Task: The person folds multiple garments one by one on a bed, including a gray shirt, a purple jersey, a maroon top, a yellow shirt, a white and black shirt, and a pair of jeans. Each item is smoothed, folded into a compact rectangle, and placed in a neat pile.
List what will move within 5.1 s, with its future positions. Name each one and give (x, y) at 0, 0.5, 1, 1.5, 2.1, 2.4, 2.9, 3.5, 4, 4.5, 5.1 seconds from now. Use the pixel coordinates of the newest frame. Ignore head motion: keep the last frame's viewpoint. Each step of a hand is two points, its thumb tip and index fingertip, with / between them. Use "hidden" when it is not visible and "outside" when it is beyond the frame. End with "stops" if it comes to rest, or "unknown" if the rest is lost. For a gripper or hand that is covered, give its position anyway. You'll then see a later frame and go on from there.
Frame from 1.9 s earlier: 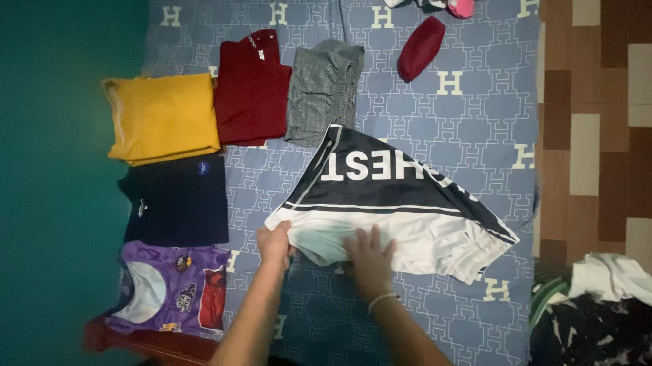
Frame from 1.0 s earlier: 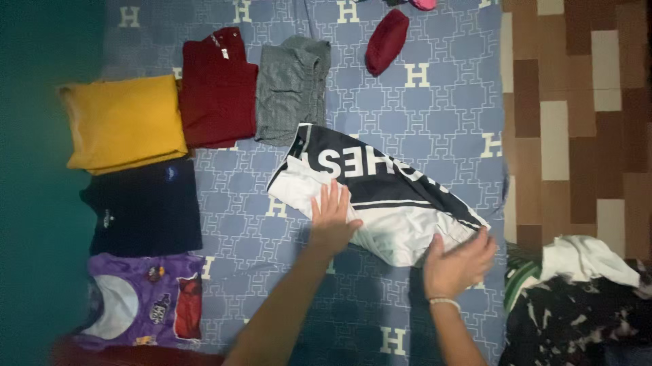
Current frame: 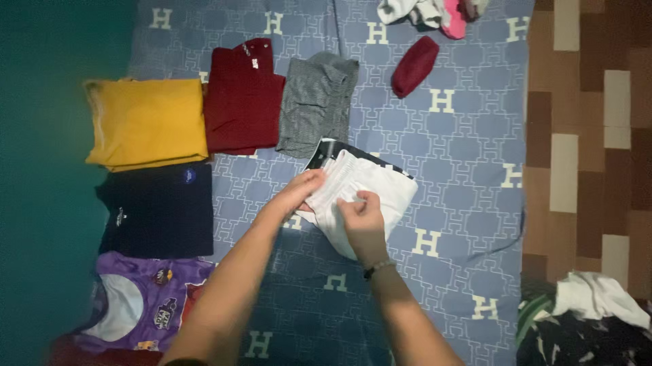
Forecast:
white and black sports shorts: (365, 191) (351, 194) (363, 189) (409, 110) (403, 118) (407, 91) (410, 90) (391, 121) stops
left hand: (323, 179)/(326, 177) (315, 181)/(292, 160) (334, 178)/(334, 169) (365, 113)/(358, 81) (368, 106)/(367, 73) (372, 97)/(352, 64) (390, 115)/(389, 88) (491, 276)/(503, 245) outside outside outside/(650, 362)
right hand: (343, 202)/(359, 194) (372, 215)/(396, 212) (387, 199)/(393, 199) (456, 134)/(465, 96) (438, 117)/(440, 82) (428, 105)/(447, 72) (434, 147)/(446, 118) outside outside outside outside

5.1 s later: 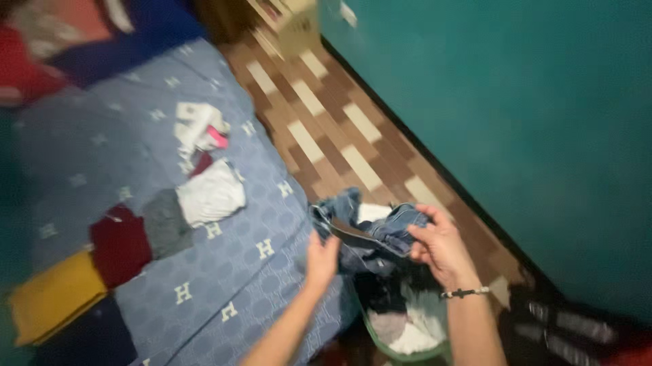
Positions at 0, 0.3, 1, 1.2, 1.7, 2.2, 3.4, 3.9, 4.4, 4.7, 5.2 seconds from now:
blue denim shorts: (369, 236) (317, 208) (154, 306) (214, 262) (226, 267) (220, 306) (188, 260) (227, 229) (230, 230) (218, 205) (286, 246)
left hand: (336, 234)/(330, 222) (238, 185)/(238, 182) (173, 248)/(136, 238) (227, 342)/(234, 334) (156, 237)/(148, 235) (186, 149)/(193, 164) (138, 144)/(146, 164) (187, 145)/(199, 159) (191, 107)/(198, 122) (103, 119)/(92, 123) (167, 241)/(157, 233)
right hand: (412, 228)/(415, 211) (416, 165)/(415, 164) (150, 151)/(126, 145) (178, 135)/(160, 136) (301, 143)/(302, 126) (210, 241)/(219, 205) (210, 260)/(211, 231) (256, 218)/(261, 204) (188, 323)/(178, 277) (295, 238)/(298, 230) (311, 160)/(309, 147)

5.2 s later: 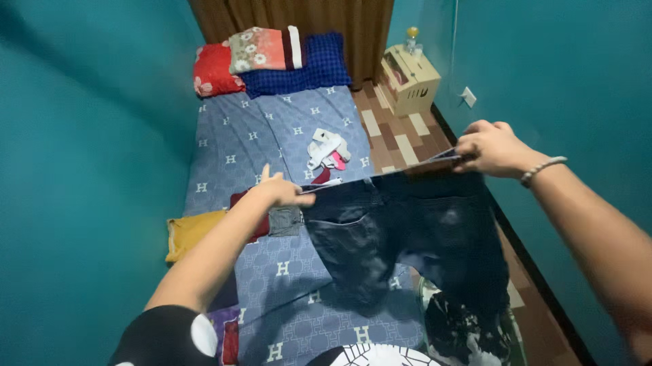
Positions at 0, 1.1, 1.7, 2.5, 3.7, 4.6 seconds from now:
blue denim shorts: (407, 234) (274, 216) (334, 251) (352, 246) (337, 233) (337, 274)
left hand: (313, 203)/(299, 196) (246, 263)/(256, 254) (377, 305)/(375, 293) (254, 268)/(254, 262) (277, 210)/(271, 204) (264, 261)/(259, 259)
right hand: (455, 174)/(452, 165) (369, 173)/(363, 168) (383, 314)/(368, 297) (405, 276)/(404, 274) (396, 237)/(397, 235) (398, 241)/(401, 237)

